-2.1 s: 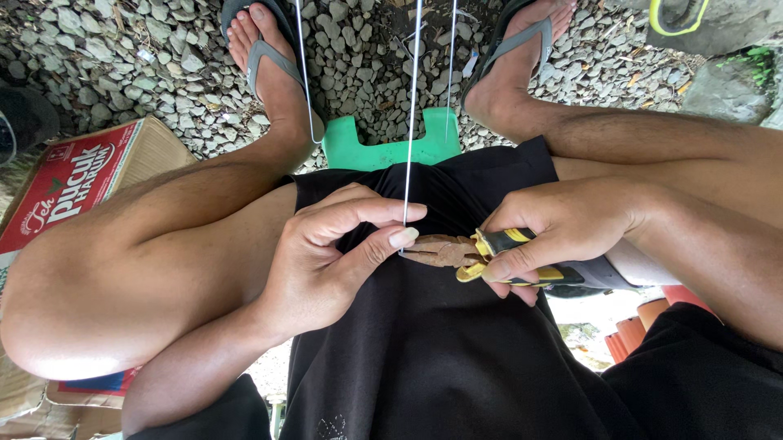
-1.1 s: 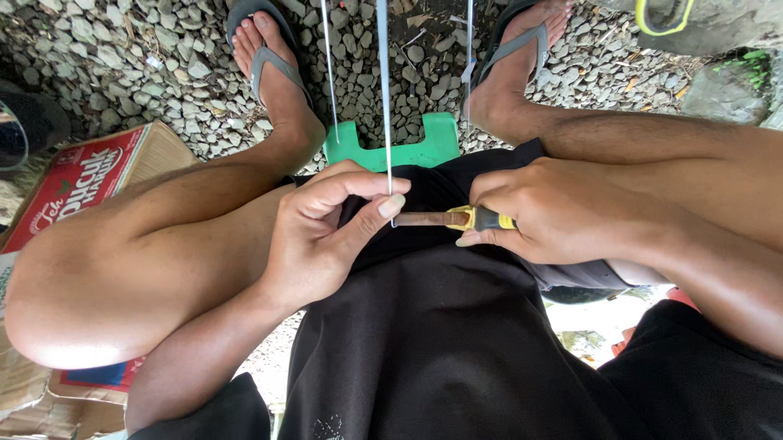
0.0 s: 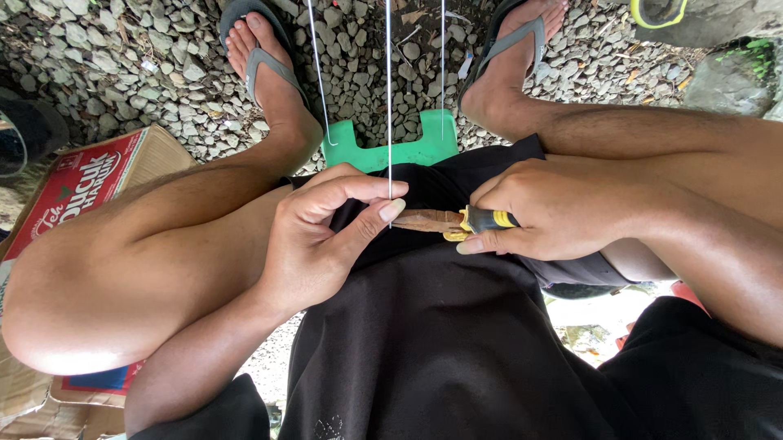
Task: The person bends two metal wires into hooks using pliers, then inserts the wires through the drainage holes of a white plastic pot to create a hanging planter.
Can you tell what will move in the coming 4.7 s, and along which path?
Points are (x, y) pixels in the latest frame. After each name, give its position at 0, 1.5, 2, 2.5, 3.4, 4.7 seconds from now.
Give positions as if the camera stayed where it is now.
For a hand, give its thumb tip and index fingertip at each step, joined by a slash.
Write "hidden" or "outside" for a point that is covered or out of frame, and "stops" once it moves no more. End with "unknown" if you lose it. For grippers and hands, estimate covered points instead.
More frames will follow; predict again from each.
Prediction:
three-strand metal wire hanger: (389, 104) (370, 102) (351, 115) (336, 75) outside outside
rusty pliers with yellow-black handles: (465, 222) (478, 181) hidden hidden outside outside
left hand: (395, 208)/(401, 191) (378, 203)/(386, 180) (356, 205)/(367, 184) (342, 188)/(356, 168) (320, 77)/(330, 47) (388, 139)/(413, 95)
right hand: (462, 255)/(485, 241) (496, 209)/(503, 202) unknown

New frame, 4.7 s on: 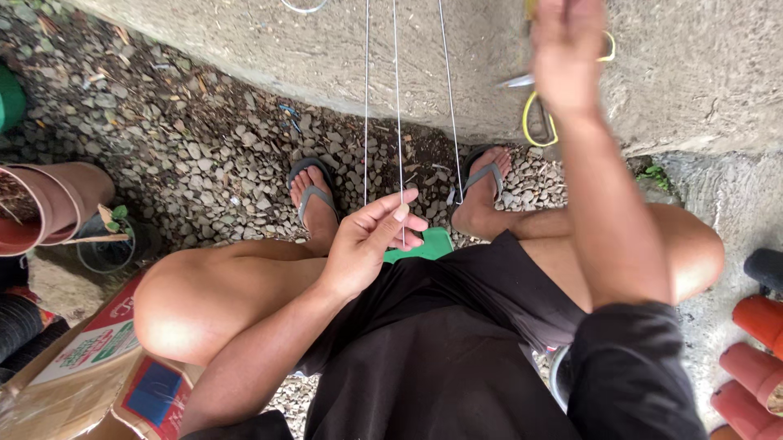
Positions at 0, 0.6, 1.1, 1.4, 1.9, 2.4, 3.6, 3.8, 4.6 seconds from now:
three-strand metal wire hanger: (399, 104) (412, 173) (413, 194) (413, 195) (413, 196) (413, 194) (411, 189) (411, 190) (404, 192)
rusty pliers with yellow-black handles: (533, 7) (496, 274) (484, 279) (481, 278) (481, 279) (481, 279) (479, 272) (476, 269) (472, 258)
left hand: (401, 212)/(414, 192) (412, 245)/(429, 232) (412, 252)/(424, 240) (414, 254)/(421, 242) (413, 254)/(422, 244) (414, 254)/(422, 244) (415, 245)/(421, 236) (414, 247)/(418, 239) (407, 250)/(413, 240)
right hand: outside (490, 292)/(474, 279) (485, 289)/(476, 262) (485, 288)/(472, 261) (483, 290)/(474, 263) (489, 286)/(480, 260) (477, 284)/(492, 257) (494, 256)/(499, 253) (480, 239)/(485, 228)

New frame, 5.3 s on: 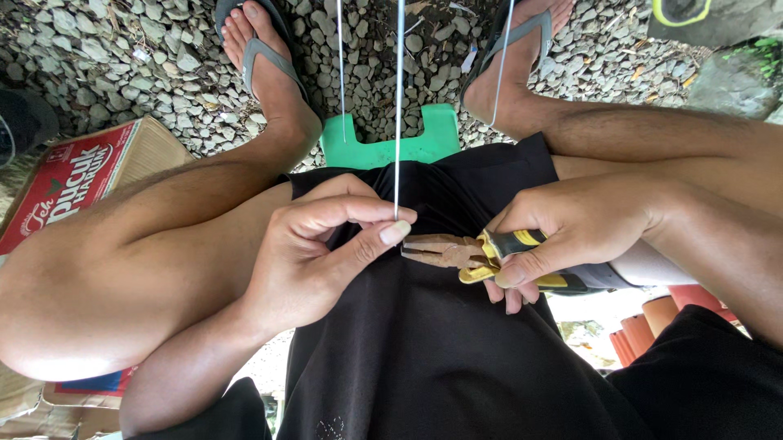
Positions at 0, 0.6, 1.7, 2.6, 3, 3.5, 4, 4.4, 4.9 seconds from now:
three-strand metal wire hanger: (399, 104) (417, 95) (379, 99) (399, 99) (388, 102) (387, 102) (390, 100) stops
rusty pliers with yellow-black handles: (482, 255) (484, 253) (479, 238) (472, 228) (471, 229) (472, 228) stops
left hand: (397, 235)/(407, 217) (403, 240)/(415, 223) (397, 229)/(404, 220) (399, 219)/(404, 212) (396, 209)/(394, 205) stops
right hand: (505, 280)/(498, 291) (494, 282)/(510, 299) (481, 268)/(505, 271) (459, 269)/(487, 261) (472, 257)/(501, 264) (475, 254)/(517, 268) (475, 250)/(496, 261) (477, 248)/(499, 259) (471, 258)/(491, 260)

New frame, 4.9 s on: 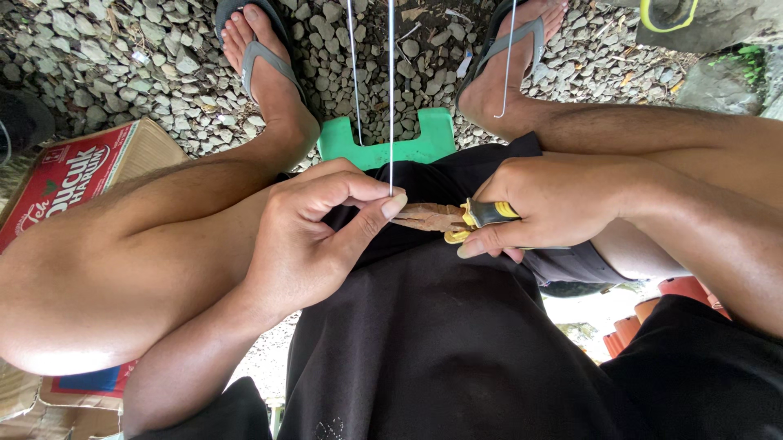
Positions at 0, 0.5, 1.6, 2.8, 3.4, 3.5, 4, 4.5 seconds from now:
three-strand metal wire hanger: (391, 95) (388, 93) (358, 88) (381, 86) stops
rusty pliers with yellow-black handles: (466, 220) (461, 209) (473, 237) (459, 224) (459, 221) (459, 220) (456, 221) (454, 204)
left hand: (393, 204)/(394, 197) (393, 195)/(391, 191) (366, 203)/(378, 193) (379, 206)/(390, 200) (381, 206)/(390, 194) (380, 205)/(388, 193) (386, 208)/(394, 200) (383, 195)/(390, 188)
right hand: (467, 254)/(486, 257) (449, 244)/(473, 226) (490, 268)/(494, 261) (454, 258)/(473, 257) (457, 256)/(483, 250) (457, 255)/(473, 252) (452, 260)/(472, 239) (452, 237)/(474, 203)

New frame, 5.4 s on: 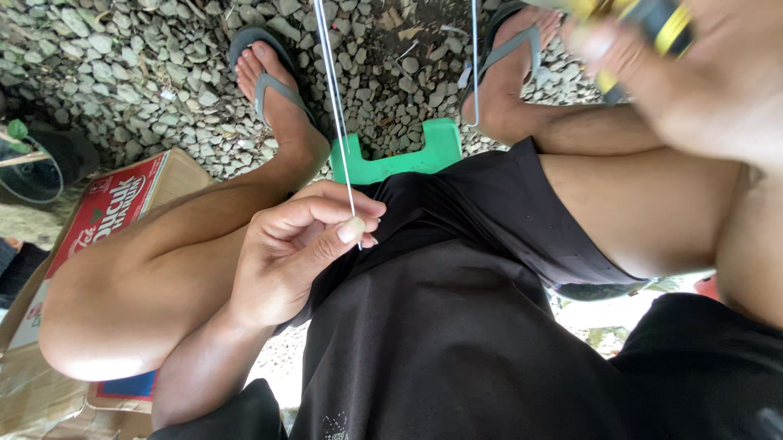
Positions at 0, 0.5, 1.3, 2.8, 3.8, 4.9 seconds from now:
three-strand metal wire hanger: (336, 110) (334, 94) (318, 108) (334, 115) (357, 119) (392, 118)
rusty pliers with yellow-black handles: (636, 22) (563, 75) (470, 143) (440, 238) (448, 233) (493, 197)
left hand: (350, 231)/(364, 228) (352, 215)/(365, 209) (335, 238)/(347, 220) (353, 221)/(359, 207) (368, 219)/(371, 211) (398, 213)/(404, 198)
right hand: (580, 57)/(598, 63) outside (473, 193)/(488, 163) (459, 271)/(460, 265) (457, 269)/(477, 250) (502, 217)/(490, 187)

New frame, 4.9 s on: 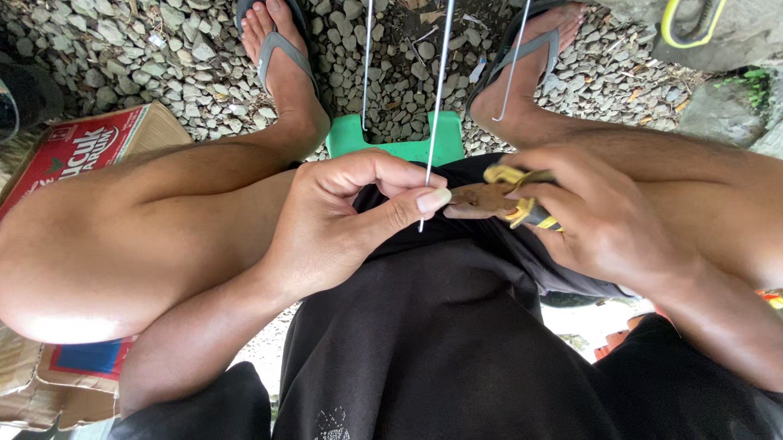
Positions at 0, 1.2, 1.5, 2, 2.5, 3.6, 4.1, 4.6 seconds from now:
three-strand metal wire hanger: (437, 104) (452, 152) (450, 147) (447, 145) (442, 136) (447, 127) (448, 122) (478, 141)
rusty pliers with yellow-black handles: (514, 200) (518, 228) (516, 226) (509, 221) (502, 225) (512, 230) (509, 235) (469, 286)
left hand: (429, 205)/(436, 191) (449, 228)/(457, 201) (445, 225)/(453, 198) (445, 213)/(451, 191) (440, 205)/(446, 185) (445, 209)/(447, 197) (444, 210)/(446, 192) (471, 221)/(482, 200)
right hand: (520, 222)/(514, 190) (514, 216)/(547, 207) (535, 212)/(551, 209) (531, 225)/(542, 218) (528, 239)/(535, 224) (515, 259)/(519, 230) (516, 261)/(526, 237) (481, 318)/(468, 327)

